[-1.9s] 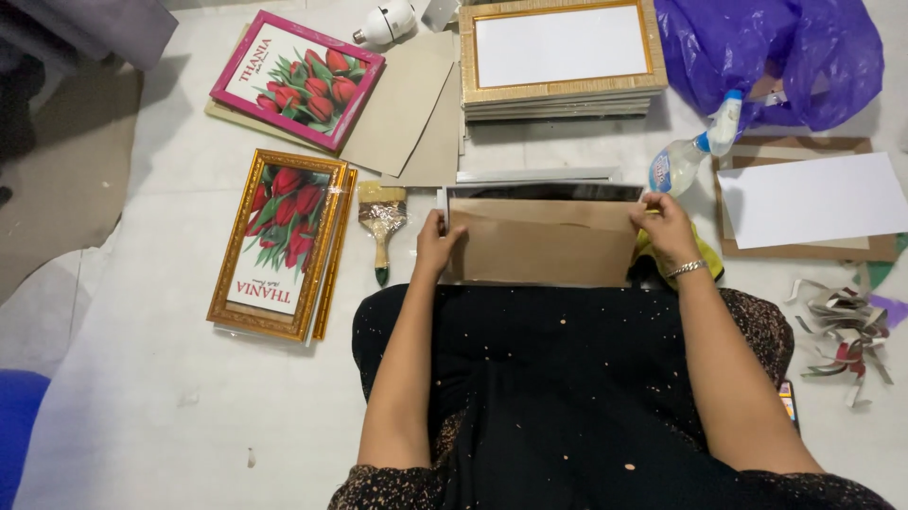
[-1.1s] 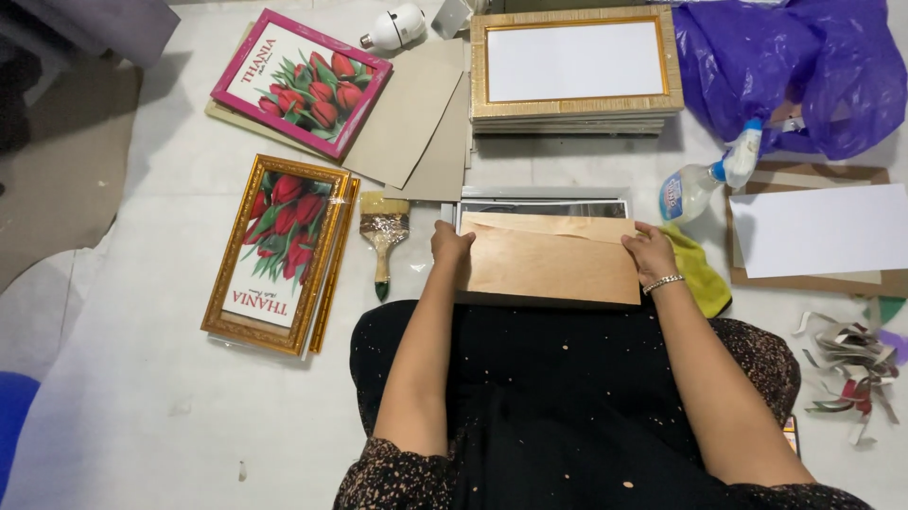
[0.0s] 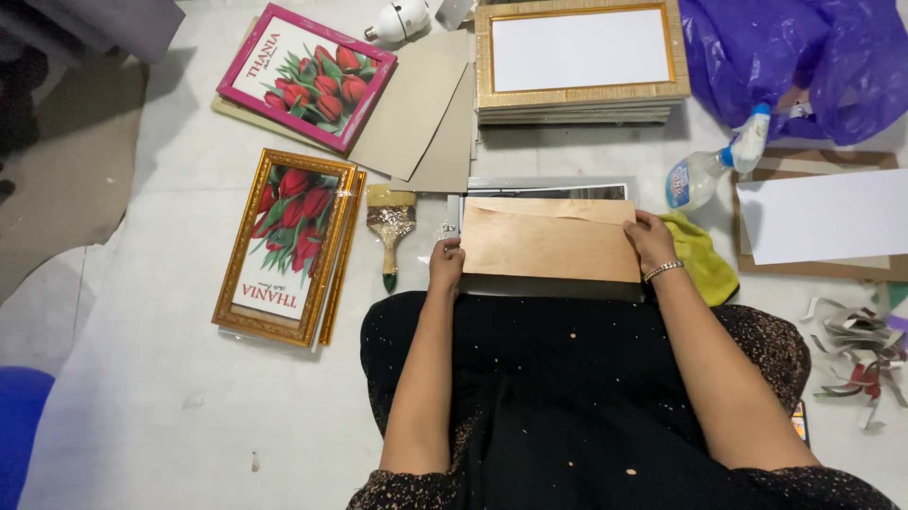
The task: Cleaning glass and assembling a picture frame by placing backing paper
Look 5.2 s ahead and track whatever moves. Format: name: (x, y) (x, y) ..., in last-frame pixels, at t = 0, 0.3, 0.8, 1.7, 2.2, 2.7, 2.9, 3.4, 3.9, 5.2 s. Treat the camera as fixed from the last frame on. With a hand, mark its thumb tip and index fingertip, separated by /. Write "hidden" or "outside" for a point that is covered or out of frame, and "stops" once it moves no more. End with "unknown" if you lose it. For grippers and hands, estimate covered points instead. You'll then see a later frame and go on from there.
tan wooden backing board: (549, 239) (543, 227) (543, 224) (543, 228) (541, 228) (544, 221) (544, 220) (544, 227) (542, 227) (547, 213)
left hand: (462, 251)/(460, 240) (456, 248)/(453, 237) (459, 245)/(451, 235) (455, 250)/(450, 242) (459, 250)/(451, 242) (457, 266)/(456, 254) (459, 273)/(449, 257) (437, 259)/(428, 252) (343, 244)/(346, 261) (468, 243)/(461, 234)
right hand: (620, 222)/(633, 211) (624, 234)/(635, 223) (627, 234)/(631, 226) (621, 228)/(624, 209) (615, 240)/(629, 232) (627, 237)/(631, 223) (632, 238)/(632, 221) (631, 242)/(631, 227) (625, 239)/(629, 226) (638, 228)/(640, 219)

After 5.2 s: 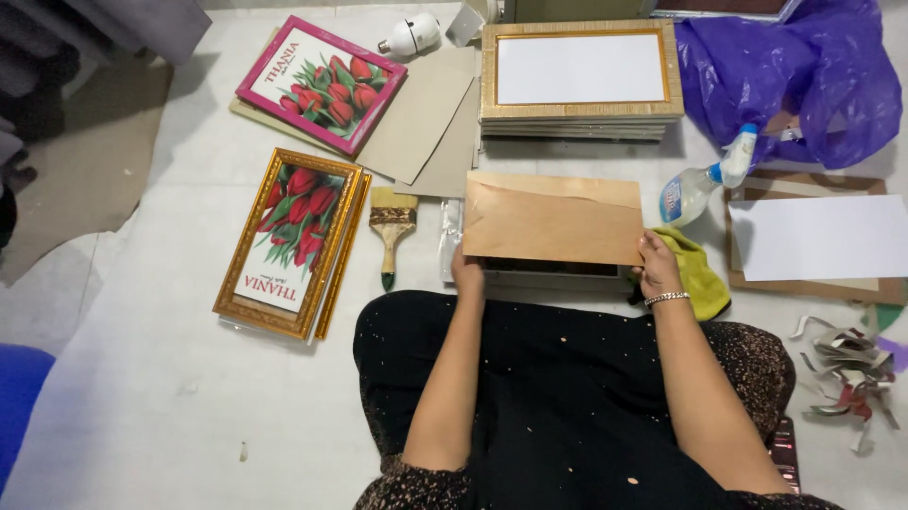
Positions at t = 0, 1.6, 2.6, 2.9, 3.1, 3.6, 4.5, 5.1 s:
tan wooden backing board: (553, 218) (556, 237) (551, 242) (551, 239) (550, 237) (541, 234) (535, 236) (546, 236)
left hand: (475, 244)/(468, 236) (463, 250)/(463, 247) (462, 251)/(462, 248) (466, 249)/(465, 246) (464, 250)/(464, 246) (456, 249)/(454, 245) (462, 252)/(458, 248) (478, 257)/(465, 236)
right hand: (643, 237)/(645, 229) (615, 282)/(613, 280) (600, 271)/(604, 253) (613, 283)/(617, 259) (623, 268)/(632, 240) (627, 250)/(638, 232) (620, 247)/(632, 228) (620, 253)/(623, 230)

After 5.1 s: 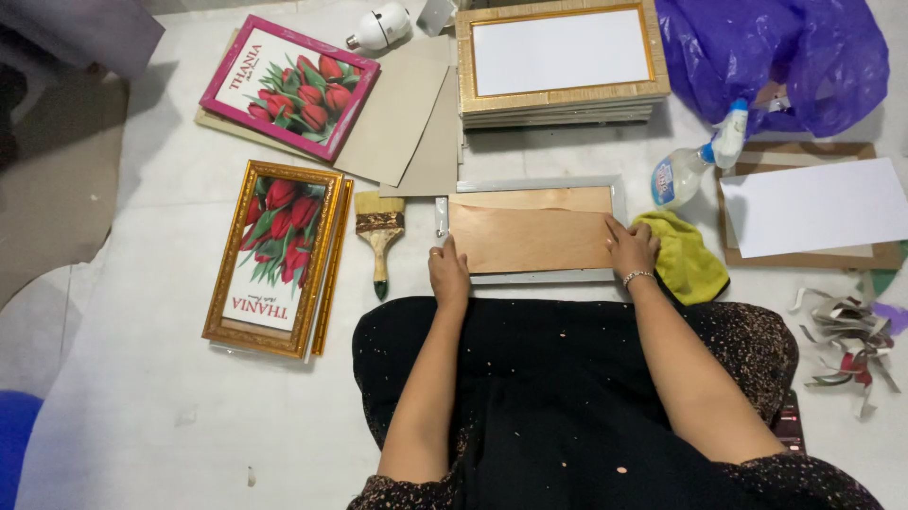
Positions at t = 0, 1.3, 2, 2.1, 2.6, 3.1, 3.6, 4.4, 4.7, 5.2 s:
right hand: (606, 240)/(607, 217) (600, 242)/(607, 220) (593, 247)/(604, 221) (593, 247)/(603, 221) (592, 248)/(602, 221) stops

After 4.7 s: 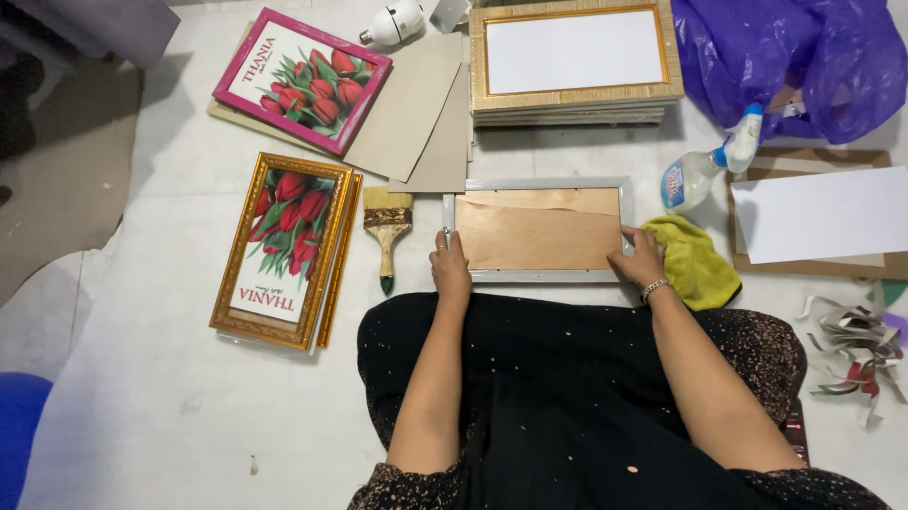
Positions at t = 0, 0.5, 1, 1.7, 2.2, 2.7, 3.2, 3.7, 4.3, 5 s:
wide paintbrush with green-tipped handle: (387, 229) (387, 229) (382, 228) (442, 235) (475, 251) (652, 244) (637, 226) (644, 177) (480, 191) (487, 230)
left hand: (466, 263)/(455, 234) (461, 255)/(455, 234) (399, 236)/(391, 241) (444, 241)/(439, 243) (435, 233)/(451, 234) (462, 260)/(442, 252) (481, 276)/(434, 249) (483, 284)/(433, 249) (482, 283)/(433, 250) (473, 283)/(432, 249)
right hand: (608, 253)/(621, 226) (606, 255)/(618, 227) (616, 255)/(629, 232) (540, 261)/(533, 234) (475, 251)/(476, 241) (641, 230)/(649, 232) (639, 213)/(645, 212) (636, 174)/(646, 174) (469, 190)/(481, 186) (486, 216)/(497, 217)

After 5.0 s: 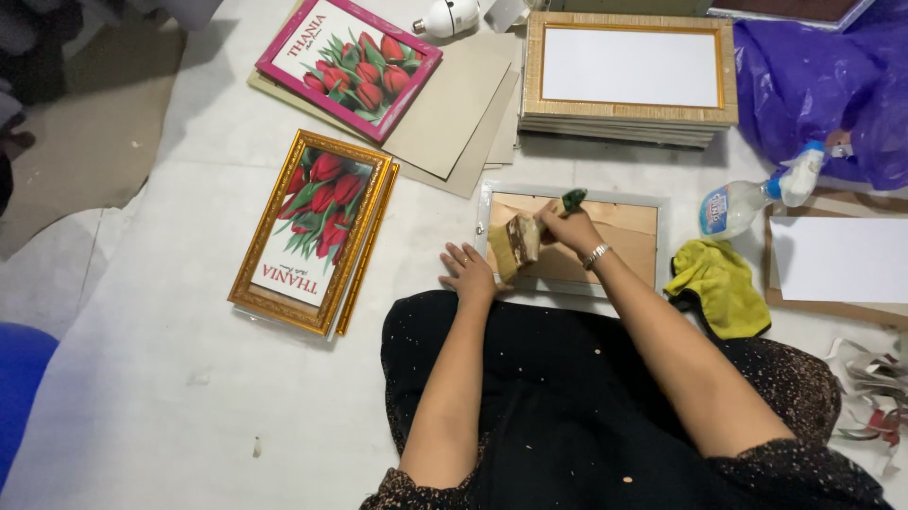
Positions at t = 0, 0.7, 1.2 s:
wide paintbrush with green-tipped handle: (532, 232) (625, 206) (506, 226)
right hand: (530, 218)/(538, 220) (626, 197)/(638, 200) (508, 219)/(513, 215)

